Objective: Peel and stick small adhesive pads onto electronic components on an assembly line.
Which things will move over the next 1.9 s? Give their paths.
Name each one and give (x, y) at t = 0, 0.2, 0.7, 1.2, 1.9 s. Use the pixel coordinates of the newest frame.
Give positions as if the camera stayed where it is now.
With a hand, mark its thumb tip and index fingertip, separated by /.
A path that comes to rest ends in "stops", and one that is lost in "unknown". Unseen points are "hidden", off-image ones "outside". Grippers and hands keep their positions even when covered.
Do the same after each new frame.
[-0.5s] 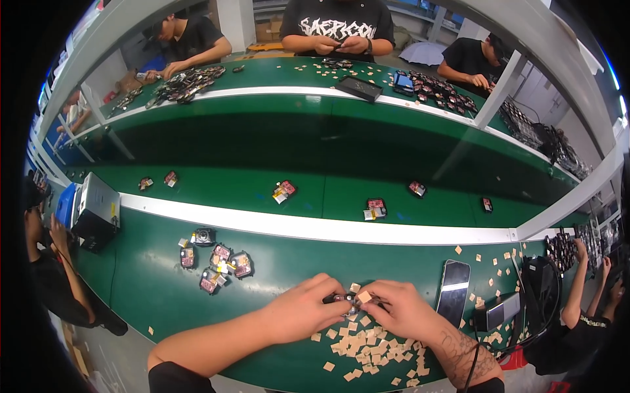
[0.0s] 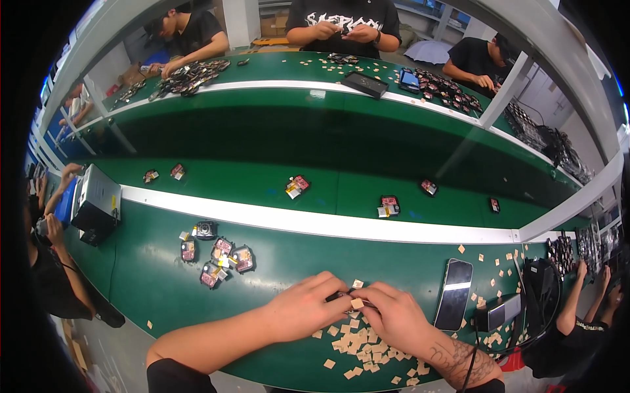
small black electronic component: (351, 306) (354, 306) (352, 302) (371, 228) (412, 219)
small tan square adhesive pad: (357, 304) (360, 300) (360, 293) (394, 263) hidden
left hand: (344, 318)/(346, 306) (345, 319)/(344, 306) (342, 318)/(346, 300) (364, 223)/(364, 218) (406, 226)/(425, 207)
right hand: (362, 309)/(355, 295) (359, 310)/(355, 295) (355, 301)/(354, 288) (380, 269)/(392, 253) (375, 274)/(372, 270)

